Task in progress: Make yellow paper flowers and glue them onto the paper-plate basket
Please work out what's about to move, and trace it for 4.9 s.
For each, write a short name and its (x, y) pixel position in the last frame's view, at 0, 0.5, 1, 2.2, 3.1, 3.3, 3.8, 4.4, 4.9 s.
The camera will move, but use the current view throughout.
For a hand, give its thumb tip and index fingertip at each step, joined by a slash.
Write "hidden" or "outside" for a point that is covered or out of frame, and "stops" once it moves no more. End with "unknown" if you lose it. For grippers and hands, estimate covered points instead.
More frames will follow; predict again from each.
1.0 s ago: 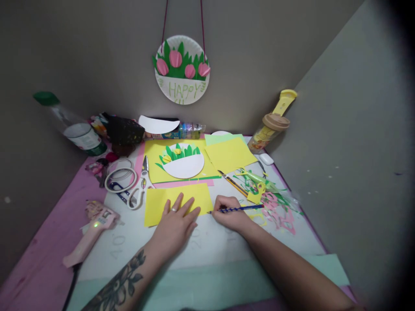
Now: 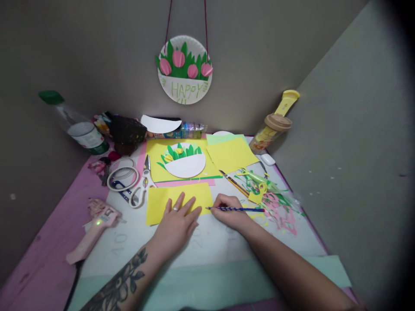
right hand: (214, 209)/(217, 212) (218, 212)/(220, 214) (218, 205)/(221, 208) (214, 206)/(217, 209) (219, 204)/(222, 207) (220, 205)/(223, 207) (219, 204)/(222, 206) (217, 204)/(220, 206) (221, 206)/(225, 207)

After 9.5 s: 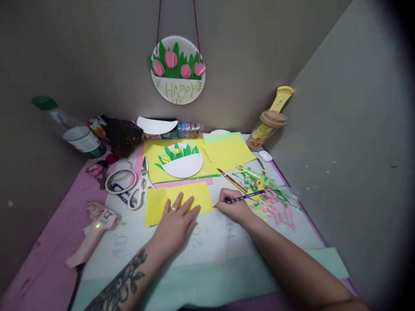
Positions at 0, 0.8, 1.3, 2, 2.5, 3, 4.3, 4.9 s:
blue patterned pencil: (240, 199) (234, 202) (246, 196) (203, 178) (184, 182) stops
long yellow paper strip: (178, 201) (178, 201) (178, 201) (180, 202) (179, 200) (168, 201) (80, 203) (51, 219)
white-handled scissors: (142, 183) (142, 183) (142, 183) (142, 183) (142, 183) (142, 183) (158, 197) (174, 223)
left hand: (193, 220)/(200, 208) (193, 221)/(200, 208) (192, 220)/(199, 207) (163, 202)/(162, 189) (182, 215)/(184, 217) (185, 218)/(186, 203) (121, 194)/(110, 188) (109, 198)/(103, 194)
right hand: (220, 204)/(224, 206) (212, 203)/(216, 205) (219, 191)/(222, 191) (213, 172)/(201, 168) (208, 200)/(212, 192) (200, 194)/(201, 190) (148, 201)/(158, 204) (176, 259)/(178, 234)

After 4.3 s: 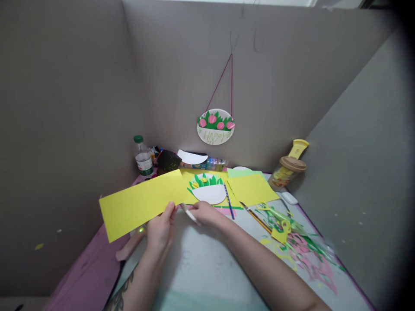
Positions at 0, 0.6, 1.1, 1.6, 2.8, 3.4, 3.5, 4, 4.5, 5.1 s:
long yellow paper strip: (144, 203) (133, 208) (150, 211) (152, 213) (119, 216) (156, 190) (159, 190) (171, 200) stops
white-handled scissors: (190, 214) (207, 237) (202, 237) (202, 236) (201, 246) (214, 241) stops
left hand: (172, 202)/(165, 195) (169, 202)/(164, 198) (181, 209)/(179, 209) (182, 210)/(181, 211) (162, 203)/(160, 199) (170, 206)/(171, 204) (172, 207)/(172, 204) (173, 209)/(175, 203) stops
right hand: (185, 214)/(191, 219) (207, 272)/(209, 249) (203, 272)/(206, 248) (204, 271)/(206, 248) (211, 277)/(208, 253) (232, 266)/(220, 254) (232, 267)/(220, 254) stops

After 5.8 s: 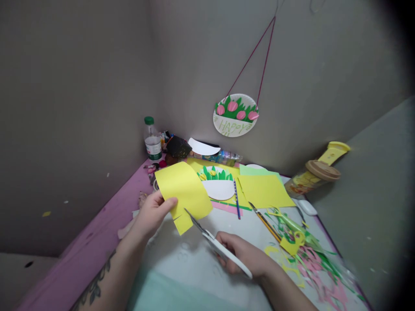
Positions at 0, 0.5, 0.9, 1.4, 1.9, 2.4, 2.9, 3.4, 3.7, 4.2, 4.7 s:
long yellow paper strip: (183, 190) (190, 197) (195, 196) (194, 195) (217, 208) stops
white-handled scissors: (215, 242) (214, 242) (215, 235) (217, 234) (250, 239) (259, 209) (255, 209) (241, 213) stops
small yellow paper piece: hidden hidden hidden hidden (180, 217) (217, 192) (236, 186) (227, 180) stops
left hand: (177, 197)/(180, 190) (177, 194)/(179, 196) (189, 207)/(189, 190) (188, 209)/(190, 198) (185, 218)/(185, 212) (223, 195)/(216, 190) (242, 185)/(233, 185) (235, 181)/(226, 180) (234, 180)/(226, 181) (234, 181)/(227, 183) (231, 179)/(225, 188)
right hand: (229, 271)/(222, 255) (227, 271)/(221, 255) (224, 262)/(222, 247) (227, 260)/(224, 246) (269, 261)/(261, 247) (274, 227)/(251, 222) (250, 229)/(248, 218) (233, 234)/(235, 222) (232, 232)/(235, 223) (236, 233)/(238, 223) (240, 238)/(238, 223)

